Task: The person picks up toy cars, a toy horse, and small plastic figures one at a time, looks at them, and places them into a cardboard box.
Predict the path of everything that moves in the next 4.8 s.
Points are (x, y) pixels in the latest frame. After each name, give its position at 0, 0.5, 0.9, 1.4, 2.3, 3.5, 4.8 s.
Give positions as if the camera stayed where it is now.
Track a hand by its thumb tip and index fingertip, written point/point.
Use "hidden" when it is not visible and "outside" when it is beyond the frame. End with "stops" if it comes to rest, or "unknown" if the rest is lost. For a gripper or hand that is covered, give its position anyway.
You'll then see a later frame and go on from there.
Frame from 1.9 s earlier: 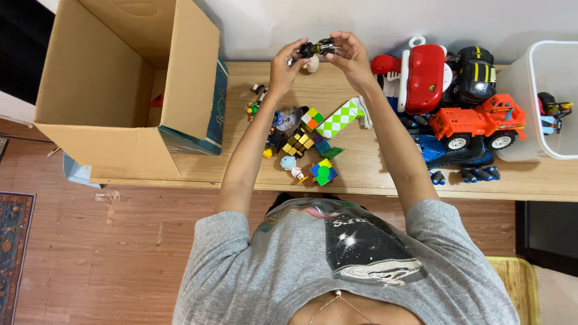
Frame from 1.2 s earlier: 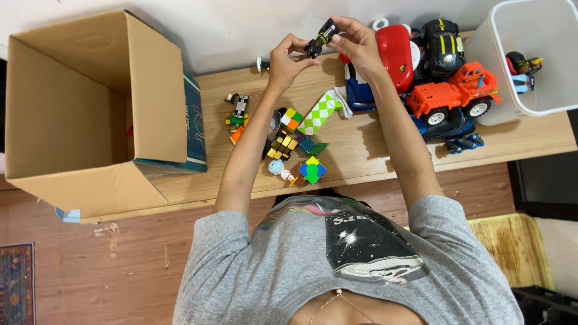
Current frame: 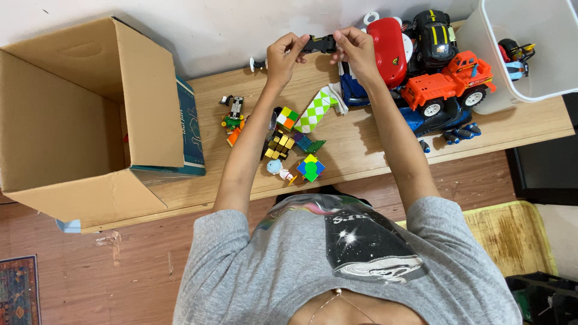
small black and yellow toy car: (319, 44) (319, 46) (320, 42) (302, 32) (71, 100) (72, 92) (118, 116)
left hand: (306, 37)/(302, 53) (305, 37)/(302, 55) (307, 36)/(306, 45) (291, 38)/(286, 19) (72, 117)/(43, 106) (62, 103)/(53, 95) unknown
right hand: (337, 33)/(334, 40) (336, 34)/(334, 43) (336, 35)/(333, 37) (314, 45)/(317, 23) (100, 95)/(79, 75) (85, 81)/(68, 75) unknown

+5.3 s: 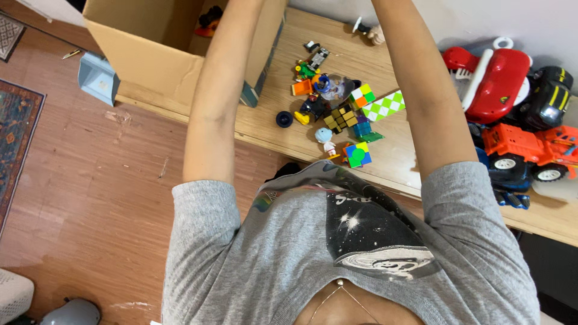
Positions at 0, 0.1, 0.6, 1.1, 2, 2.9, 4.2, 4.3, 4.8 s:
green toy car: (319, 58) (319, 58) (319, 58) (322, 48) (366, 16) (414, 27) (391, 29) (392, 28) (401, 32)
white wiping cloth: (415, 99) (415, 99) (415, 99) (415, 99) (415, 99) (415, 99) (438, 33) (437, 20) (412, 27)

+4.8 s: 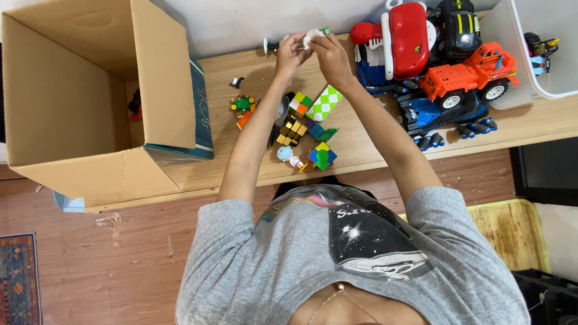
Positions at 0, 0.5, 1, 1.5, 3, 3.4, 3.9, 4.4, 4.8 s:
green toy car: (316, 35) (310, 40) (315, 39) (315, 30) (312, 45) (314, 40) (313, 46) (312, 36) (335, 14)
white wiping cloth: (312, 38) (329, 30) (343, 27) (312, 38) (335, 79) stops
left hand: (308, 49)/(307, 32) (310, 42)/(311, 38) (298, 39)/(303, 43) (300, 37)/(307, 47) (306, 55)/(303, 36) (304, 40)/(299, 27) (305, 36)/(305, 29) (300, 34)/(296, 23) (320, 20)/outside
right hand: (318, 52)/(310, 43) (331, 47)/(325, 35) (344, 41)/(339, 31) (319, 50)/(312, 42) (326, 44)/(326, 32) (326, 49)/(329, 41) (318, 63)/(324, 56) (325, 45)/(326, 37) (354, 19)/(354, 4)

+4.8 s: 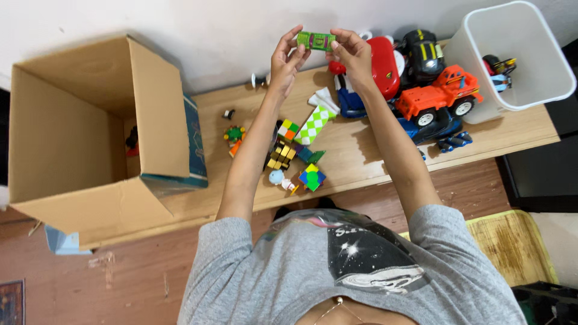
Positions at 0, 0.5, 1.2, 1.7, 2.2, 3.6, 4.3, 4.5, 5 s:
green toy car: (316, 41) (389, 13) (533, 8) outside outside hidden (517, 60) stops
left hand: (304, 47)/(299, 27) (358, 25)/(356, 3) (466, 23)/(468, 1) (527, 13)/outside (532, 39)/(540, 24) (491, 38)/(493, 5) (360, 43)/(348, 14) (327, 47)/(311, 21) (263, 64)/(247, 48)
right hand: (333, 44)/(332, 31) (382, 35)/(392, 9) (487, 37)/(508, 11) (546, 31)/(572, 5) (551, 53)/(568, 38) (509, 40)/(541, 21) (375, 36)/(395, 10) (341, 40)/(358, 14) (286, 62)/(295, 32)

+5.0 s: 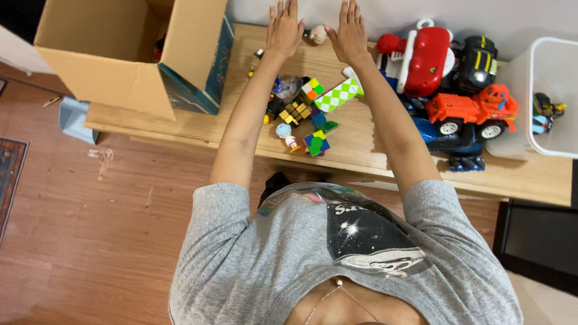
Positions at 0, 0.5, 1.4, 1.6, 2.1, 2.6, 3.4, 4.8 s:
flat acrylic character figure: (289, 88) (289, 88) (301, 53) (307, 24) (309, 9) outside outside outside
left hand: (304, 21)/outside (278, 42)/(272, 33) (289, 71)/(279, 58) (294, 48)/(283, 37) (293, 13)/(291, 3) outside outside outside
right hand: (327, 27)/outside (303, 46)/(308, 46) (307, 41)/(310, 43) (317, 25)/(320, 24) (322, 9)/(324, 9) outside (308, 1)/outside outside

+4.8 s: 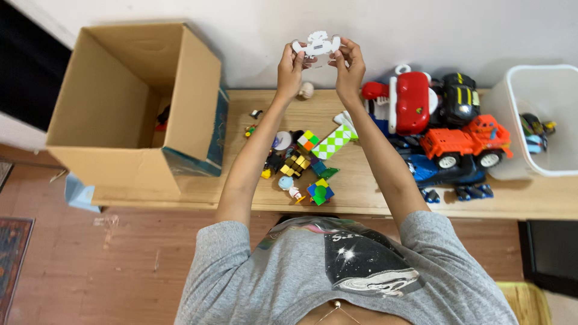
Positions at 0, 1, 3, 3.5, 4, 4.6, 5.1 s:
flat acrylic character figure: (317, 46) (116, 57) (165, 118) stops
small blue and orange figure: (275, 142) (275, 142) (275, 142) (275, 142) (275, 142) (279, 129) (278, 87)
left hand: (300, 50)/(304, 45) (96, 78)/(91, 72) (128, 83)/(116, 73) unknown
right hand: (336, 51)/(340, 39) (133, 61)/(127, 46) unknown

